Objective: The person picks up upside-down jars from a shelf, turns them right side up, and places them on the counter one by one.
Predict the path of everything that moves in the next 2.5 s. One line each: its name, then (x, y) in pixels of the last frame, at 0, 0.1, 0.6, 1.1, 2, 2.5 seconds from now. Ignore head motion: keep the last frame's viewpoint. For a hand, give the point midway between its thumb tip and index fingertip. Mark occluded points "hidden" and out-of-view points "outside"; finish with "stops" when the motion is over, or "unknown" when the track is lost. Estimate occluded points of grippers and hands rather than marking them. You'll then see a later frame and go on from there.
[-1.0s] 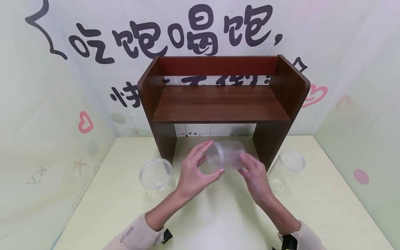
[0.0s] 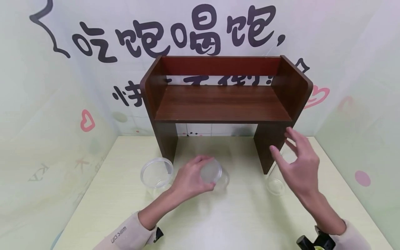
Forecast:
small clear plastic jar: (212, 173) (212, 174) (208, 182) (207, 187) stops
left hand: (208, 171) (208, 172) (206, 179) (206, 183) (209, 180) (194, 164)
right hand: (272, 139) (278, 135) (280, 125) (283, 125) stops

